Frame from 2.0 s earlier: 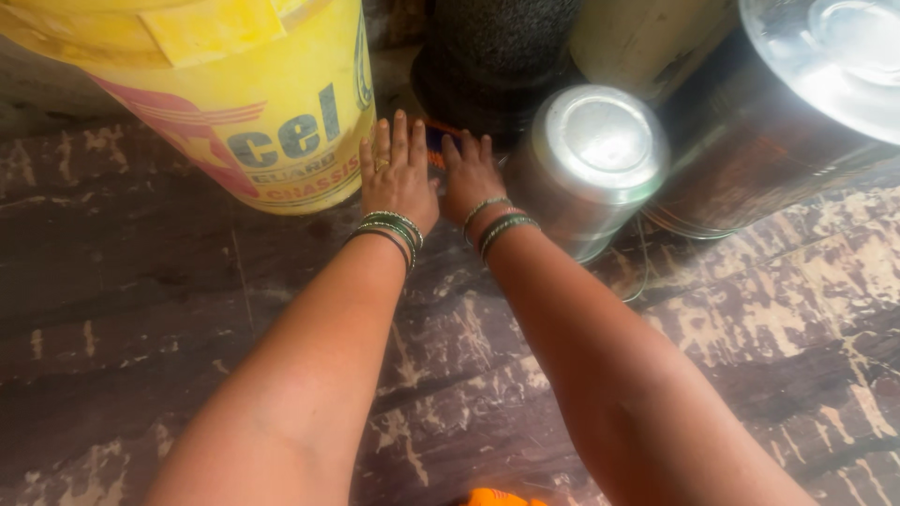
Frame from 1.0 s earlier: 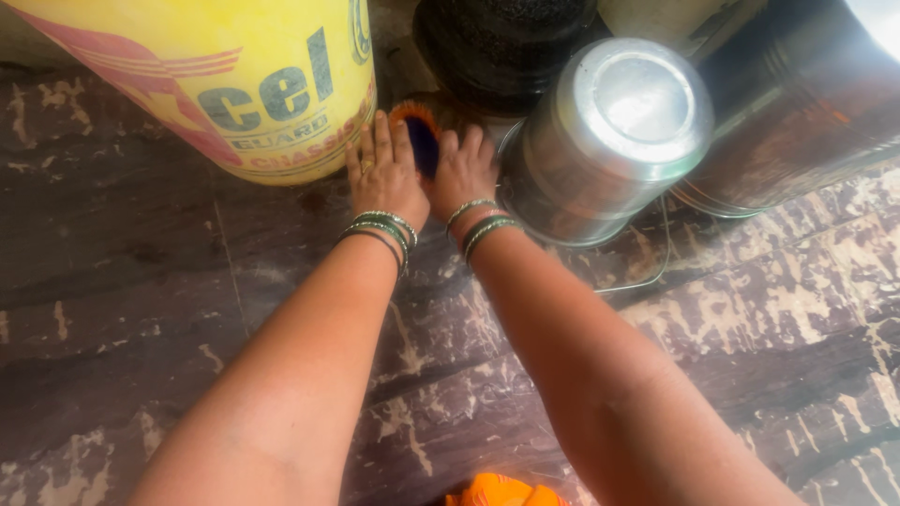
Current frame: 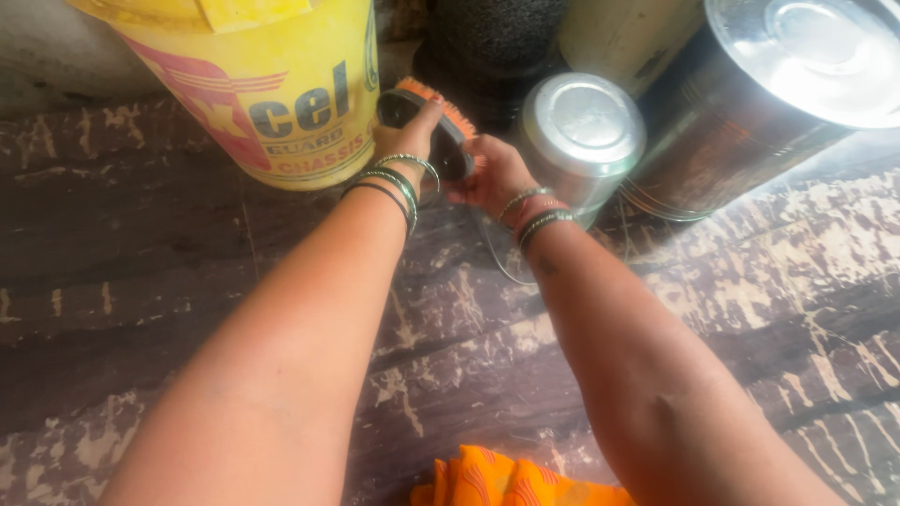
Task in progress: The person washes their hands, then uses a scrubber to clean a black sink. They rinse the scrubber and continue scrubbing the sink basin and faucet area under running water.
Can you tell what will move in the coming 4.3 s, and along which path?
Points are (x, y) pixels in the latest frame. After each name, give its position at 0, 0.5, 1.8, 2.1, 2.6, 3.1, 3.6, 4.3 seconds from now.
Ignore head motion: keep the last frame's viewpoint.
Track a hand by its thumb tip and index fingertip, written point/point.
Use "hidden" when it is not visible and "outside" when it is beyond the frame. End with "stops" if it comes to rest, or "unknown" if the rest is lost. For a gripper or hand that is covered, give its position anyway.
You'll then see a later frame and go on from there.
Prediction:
scrub brush with orange bristles: (429, 126) (396, 24) outside outside (402, 69) (410, 122) stops
small steel pail with wire handle: (574, 148) (574, 148) (574, 148) (574, 148) (574, 148) (547, 175) (490, 172) (453, 169)
left hand: (440, 101)/(381, 121) outside/(337, 39) outside outside (407, 41)/(391, 67) (407, 91)/(390, 108) (406, 100)/(387, 120) (405, 97)/(375, 114)
right hand: (471, 140)/(454, 146) (429, 113)/outside outside outside (406, 106)/(445, 29) (559, 147)/(632, 138) (516, 146)/(570, 173) (483, 139)/(510, 163)

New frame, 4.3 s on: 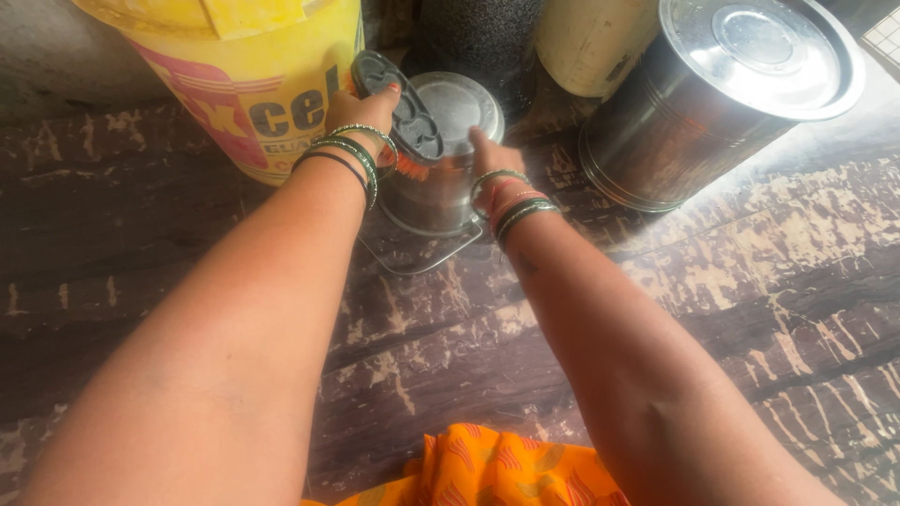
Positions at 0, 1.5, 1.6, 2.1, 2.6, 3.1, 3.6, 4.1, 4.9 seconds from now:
scrub brush with orange bristles: (399, 108) (537, 89) (540, 92) (570, 95) (566, 96) (575, 84) (557, 19) outside outside
left hand: (397, 84)/(369, 102) (534, 60)/(500, 85) (538, 62)/(504, 83) (569, 66)/(539, 77) (567, 66)/(533, 86) (576, 56)/(540, 73) (569, 2)/(520, 22) outside (282, 24)/outside
right hand: (472, 126)/(498, 150) (700, 91)/(779, 95) (703, 87)/(775, 94) (711, 105)/(789, 101) (723, 75)/(769, 46) (728, 57)/(773, 24) (549, 91)/outside (466, 18)/outside (310, 23)/outside

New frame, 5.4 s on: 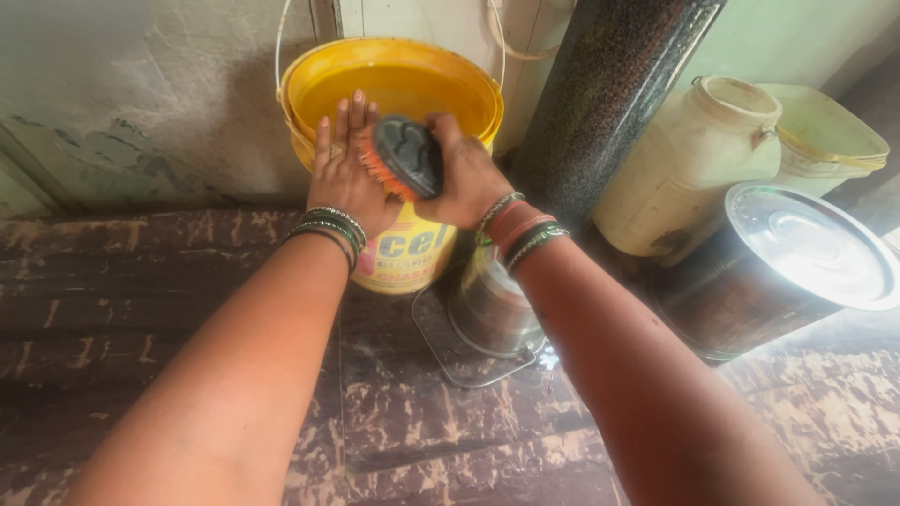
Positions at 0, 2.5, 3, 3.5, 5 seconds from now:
scrub brush with orange bristles: (402, 157) hidden outside hidden outside

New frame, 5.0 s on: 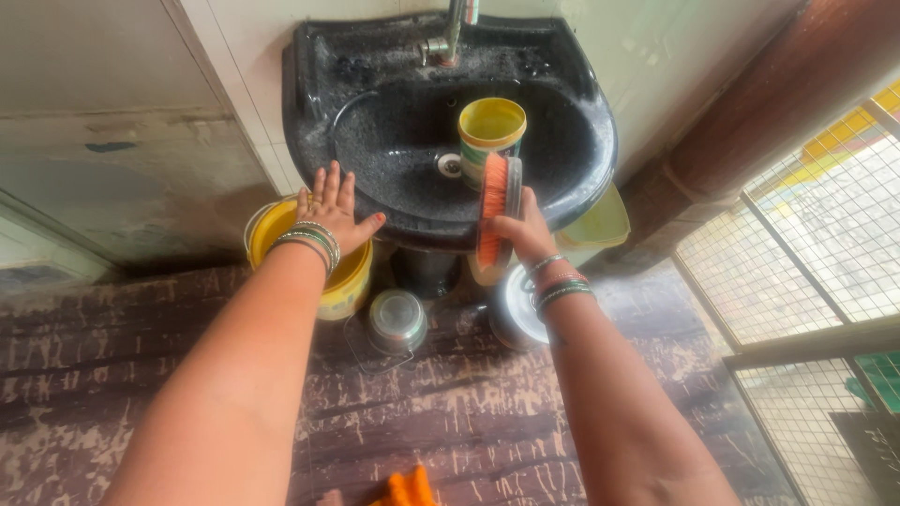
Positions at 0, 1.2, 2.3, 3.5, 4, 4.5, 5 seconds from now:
scrub brush with orange bristles: (498, 211) (519, 213) (542, 156) (542, 89) (532, 102) (509, 114) (499, 127)
chrome tap handle: (432, 51) (432, 51) (448, 65) (462, 55) (471, 57) (460, 66) (448, 61)
left hand: (381, 215)/(347, 171) (442, 122)/(407, 59) (443, 80)/(417, 75) (449, 49)/(454, 67) (461, 46)/(464, 93) (458, 55)/(451, 72) (462, 73)/(466, 97)
right hand: (490, 221)/(504, 191) (524, 199)/(511, 212) (579, 127)/(547, 141) (576, 30)/(548, 63) (562, 49)/(539, 82) (534, 57)/(510, 84) (523, 70)/(502, 96)

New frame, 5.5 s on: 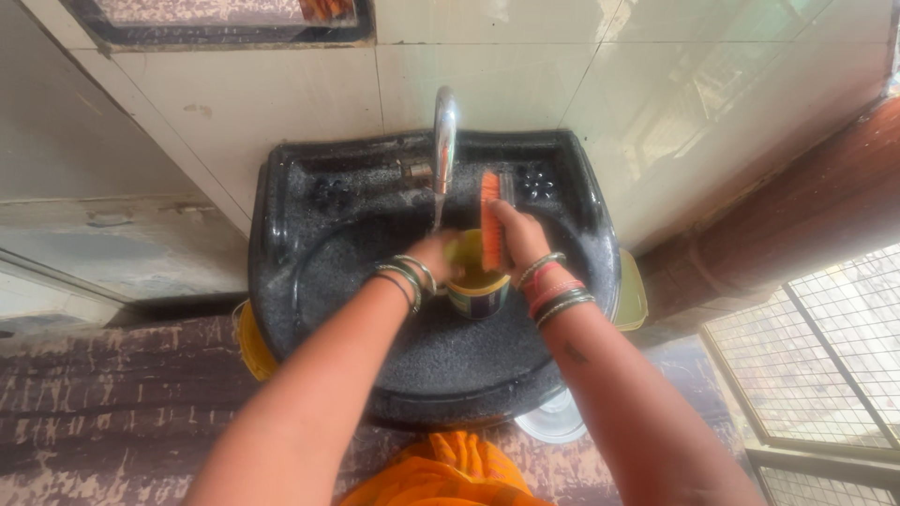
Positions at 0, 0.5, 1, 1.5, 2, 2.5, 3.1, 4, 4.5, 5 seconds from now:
scrub brush with orange bristles: (495, 222) (481, 236) (503, 265) (497, 310) stops
small yellow plastic tub: (477, 274) (435, 264) (426, 267) (438, 280) stops
left hand: (463, 275)/(460, 244) (424, 302)/(409, 285) (421, 299)/(407, 265) (402, 210)/(403, 214) (419, 195)/(429, 199) (436, 171)/(435, 169) (434, 192)/(415, 139) (420, 205)/(384, 172) stops
right hand: (495, 199)/(489, 216) (480, 220)/(479, 236) (476, 281)/(520, 255) (478, 225)/(465, 222) (442, 199)/(425, 196) (480, 181)/(477, 169) (472, 196)/(478, 171) (488, 184)/(515, 158) (478, 182)/(507, 155) (515, 187)/(542, 160)

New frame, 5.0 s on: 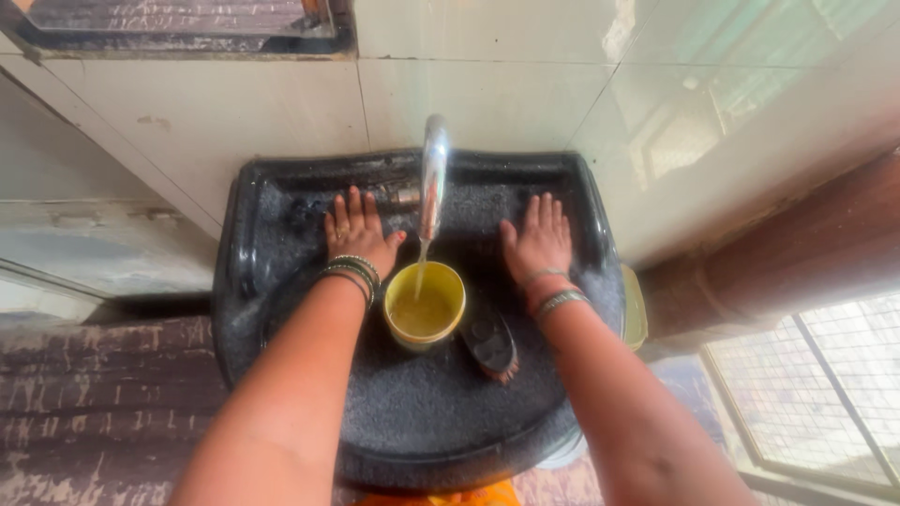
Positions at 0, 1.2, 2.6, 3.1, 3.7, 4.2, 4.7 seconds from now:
small yellow plastic tub: (423, 305) (423, 305) (358, 324) (384, 375) (397, 319) (404, 317) (397, 320)
left hand: (400, 226)/(364, 188) (388, 239)/(366, 195) (331, 255)/(323, 205) (370, 269)/(353, 214) (339, 276)/(302, 217) (337, 277)/(310, 225) (276, 229)/(249, 186)
right hand: (502, 217)/(534, 189) (441, 231)/(466, 194) (295, 327)/(303, 317) (336, 365)/(340, 357) (366, 350)/(369, 353) (339, 341)/(343, 329) (256, 267)/(271, 228)

